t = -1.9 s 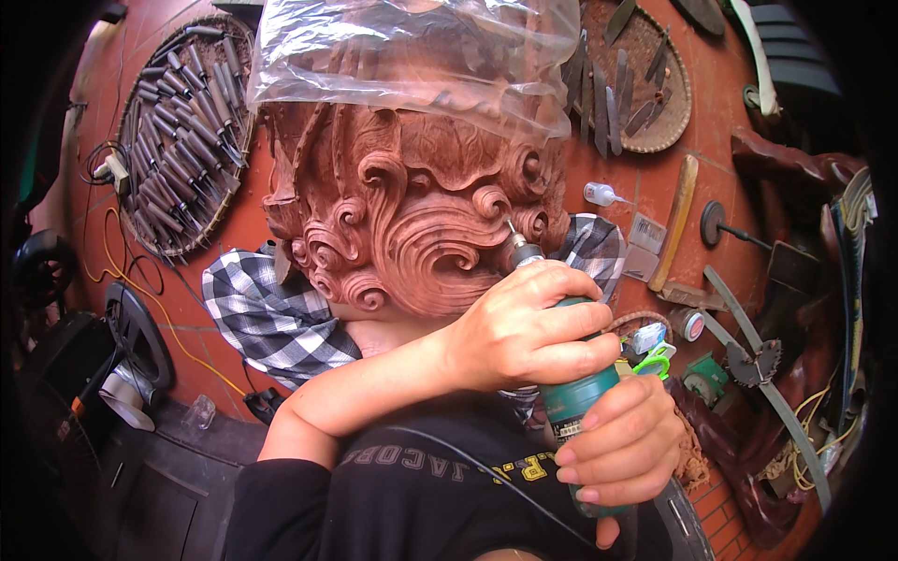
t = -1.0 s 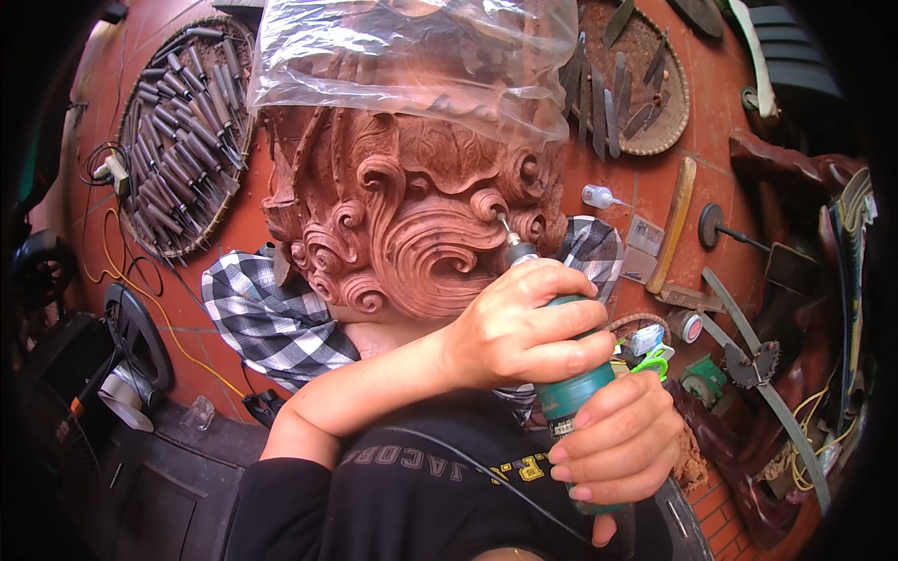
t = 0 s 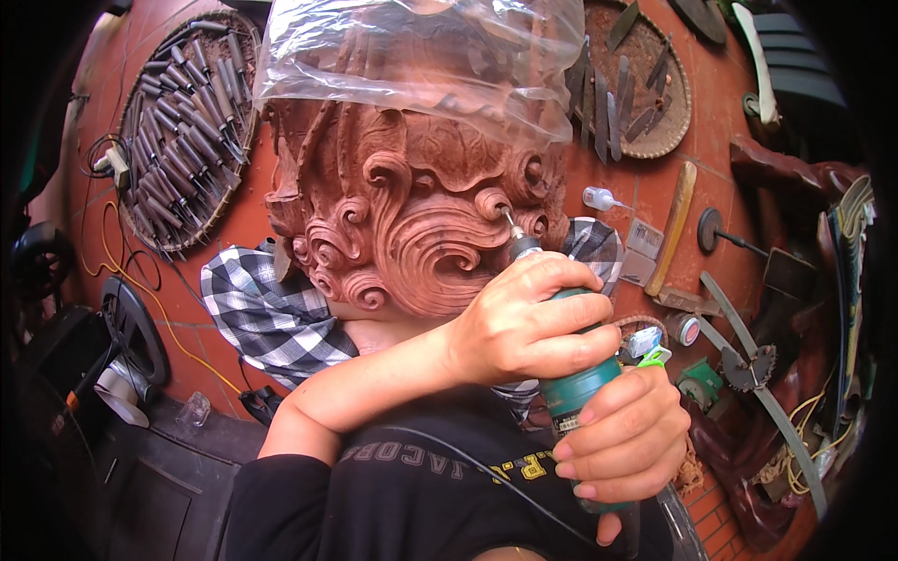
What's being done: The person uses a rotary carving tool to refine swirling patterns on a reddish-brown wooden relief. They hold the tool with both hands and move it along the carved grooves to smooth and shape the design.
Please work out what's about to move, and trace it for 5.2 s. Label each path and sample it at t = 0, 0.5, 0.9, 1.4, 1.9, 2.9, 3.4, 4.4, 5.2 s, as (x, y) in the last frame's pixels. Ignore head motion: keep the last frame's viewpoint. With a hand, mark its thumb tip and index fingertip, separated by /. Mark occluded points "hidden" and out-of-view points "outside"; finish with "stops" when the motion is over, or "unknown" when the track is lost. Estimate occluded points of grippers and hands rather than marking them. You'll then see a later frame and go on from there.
green rotary carving tool: (574, 370) (574, 381) (573, 371) (564, 384) (544, 400) (542, 399) (515, 407) (488, 409) (639, 322)
left hand: (587, 352)/(608, 334) (585, 362)/(607, 346) (584, 356)/(608, 337) (581, 365)/(599, 352) (560, 383)/(580, 368) (561, 380)/(579, 367) (534, 386)/(556, 377) (513, 386)/(533, 381) (642, 318)/(661, 297)
right hand: (592, 540)/(584, 489) (590, 541)/(583, 495) (590, 541)/(585, 490) (569, 549)/(567, 499) (551, 559)/(546, 515) outside/(527, 511) (512, 554)/(499, 515) (494, 558)/(475, 522) (741, 395)/(725, 369)

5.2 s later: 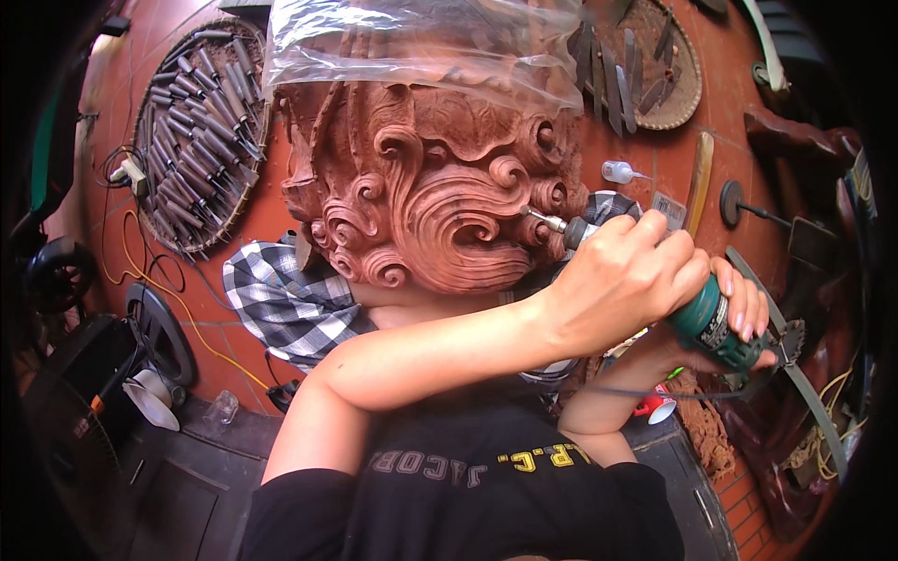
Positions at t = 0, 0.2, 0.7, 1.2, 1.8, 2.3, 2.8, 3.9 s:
green rotary carving tool: (665, 289) (656, 292) (612, 282) (619, 275) (634, 277) (615, 270) (625, 275) (622, 270)
left hand: (667, 283)/(685, 259) (658, 287)/(675, 261) (606, 267)/(631, 234) (616, 263)/(638, 233) (633, 269)/(654, 237) (607, 258)/(630, 223) (618, 262)/(643, 228) (612, 259)/(643, 225)
right hand: (773, 363)/(756, 336) (772, 363)/(751, 337) (767, 359)/(729, 328) (769, 352)/(733, 321) (771, 356)/(739, 324) (769, 344)/(733, 308) stops

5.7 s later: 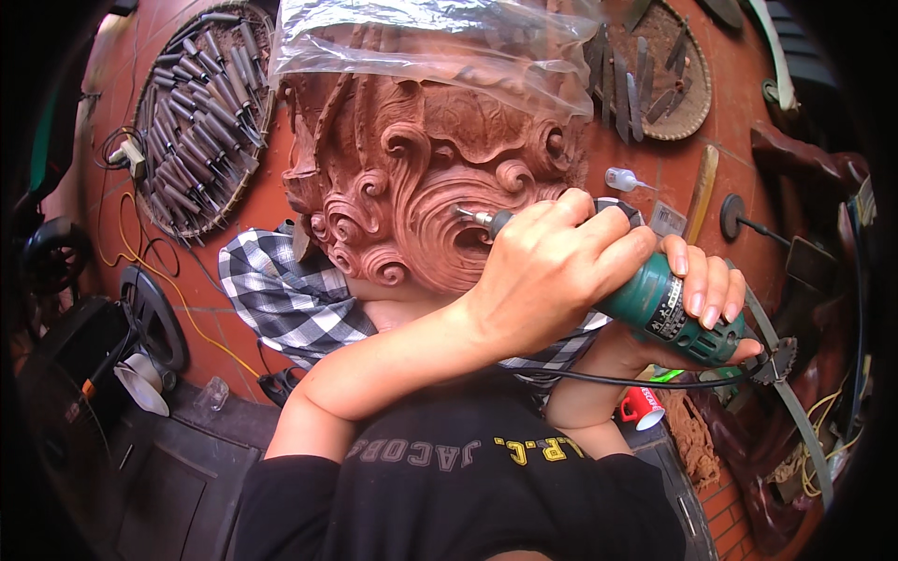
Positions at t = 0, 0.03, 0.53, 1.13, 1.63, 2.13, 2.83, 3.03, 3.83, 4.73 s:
green rotary carving tool: (617, 282) (618, 282) (625, 282) (640, 286) (627, 278) (643, 283) (641, 280) (643, 284) (654, 286) (648, 281)
left hand: (602, 267)/(641, 237) (602, 268)/(642, 238) (611, 268)/(651, 239) (630, 276)/(664, 247) (618, 264)/(650, 234) (637, 276)/(664, 246) (630, 272)/(663, 241) (630, 274)/(664, 244) (647, 277)/(674, 246) (641, 274)/(669, 245)
right hand: (761, 361)/(729, 324) (761, 362)/(730, 325) (760, 365)/(732, 327) (762, 371)/(738, 332) (764, 358)/(734, 321) (766, 372)/(741, 334) (764, 364)/(738, 326) (764, 368)/(740, 329) (771, 366)/(748, 326) (770, 359)/(746, 319)

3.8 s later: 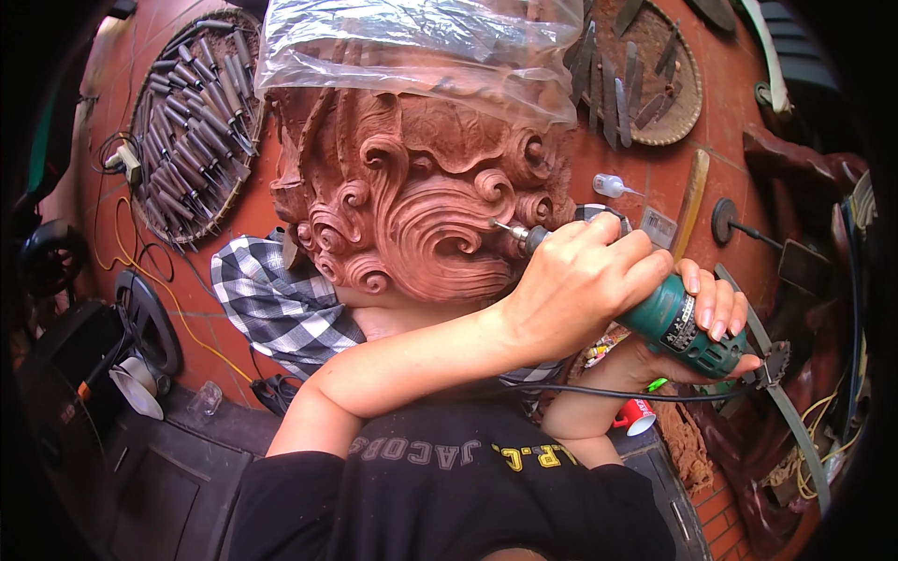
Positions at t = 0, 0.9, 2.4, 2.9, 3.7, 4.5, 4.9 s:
green rotary carving tool: (637, 299) (631, 295) (631, 287) (623, 285) (649, 314) (628, 300) (646, 300)
left hand: (629, 290)/(656, 259) (623, 287)/(651, 258) (625, 283)/(651, 252) (617, 277)/(642, 244) (648, 310)/(670, 280) (620, 291)/(650, 260) (645, 294)/(664, 265)
right hand: (758, 377)/(734, 337) (757, 370)/(731, 331) (764, 373)/(735, 332) (763, 364)/(732, 322) (764, 402)/(740, 365) (755, 378)/(727, 342) (764, 384)/(738, 347)

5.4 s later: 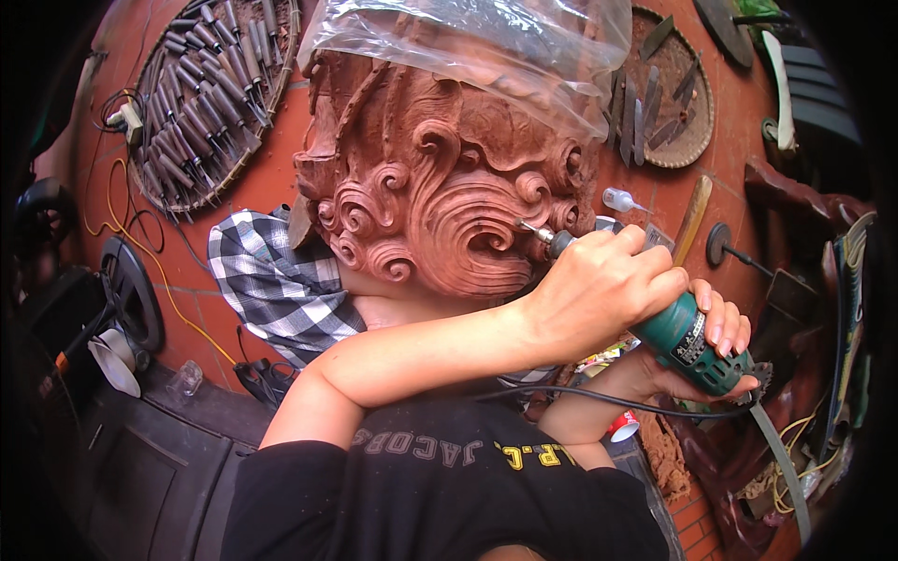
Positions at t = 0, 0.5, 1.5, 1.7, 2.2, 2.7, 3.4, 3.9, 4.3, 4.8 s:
green rotary carving tool: (651, 311) (635, 298) (627, 299) (630, 299) (614, 310) (624, 304) (592, 329) (591, 322) (618, 300) (594, 327)
left hand: (649, 304)/(671, 278) (633, 290)/(657, 261) (616, 290)/(646, 260) (623, 293)/(651, 262) (596, 300)/(629, 269) (616, 296)/(646, 267) (579, 311)/(613, 277) (585, 304)/(615, 269) (613, 287)/(636, 251) (587, 312)/(613, 270)
right hand: (755, 395)/(734, 357) (759, 385)/(733, 346) (756, 391)/(729, 348) (755, 397)/(732, 352) (751, 397)/(716, 355) (754, 401)/(726, 357) (757, 443)/(704, 396) (756, 448)/(718, 387) (757, 454)/(748, 376) (766, 445)/(711, 393)

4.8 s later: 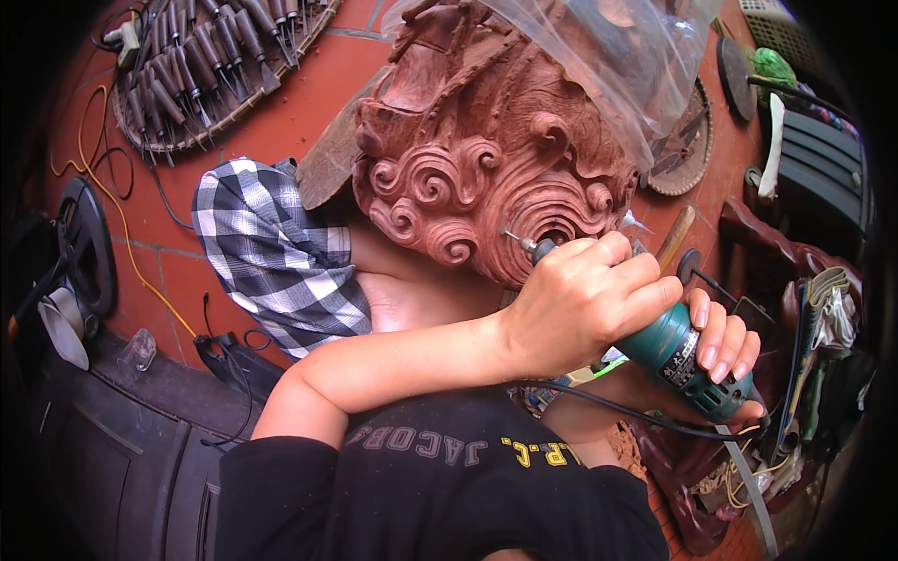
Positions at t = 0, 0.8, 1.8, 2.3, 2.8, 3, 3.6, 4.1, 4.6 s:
green rotary carving tool: (645, 328) (652, 319) (653, 316) (670, 306) (652, 313) (660, 307) (666, 307) (647, 346) (641, 345)
left hand: (639, 315)/(669, 285) (649, 309)/(677, 283) (651, 305)/(676, 277) (671, 297)/(694, 273) (647, 300)/(675, 273) (655, 295)/(682, 267) (663, 298)/(684, 274) (636, 331)/(669, 307) (642, 327)/(666, 317)
right hand: (763, 421)/(731, 383) (764, 424)/(739, 383) (770, 414)/(743, 372) (759, 417)/(753, 365) (762, 405)/(742, 364) (765, 402)/(746, 358) (757, 412)/(748, 365) (752, 447)/(731, 412) (711, 488)/(706, 442)

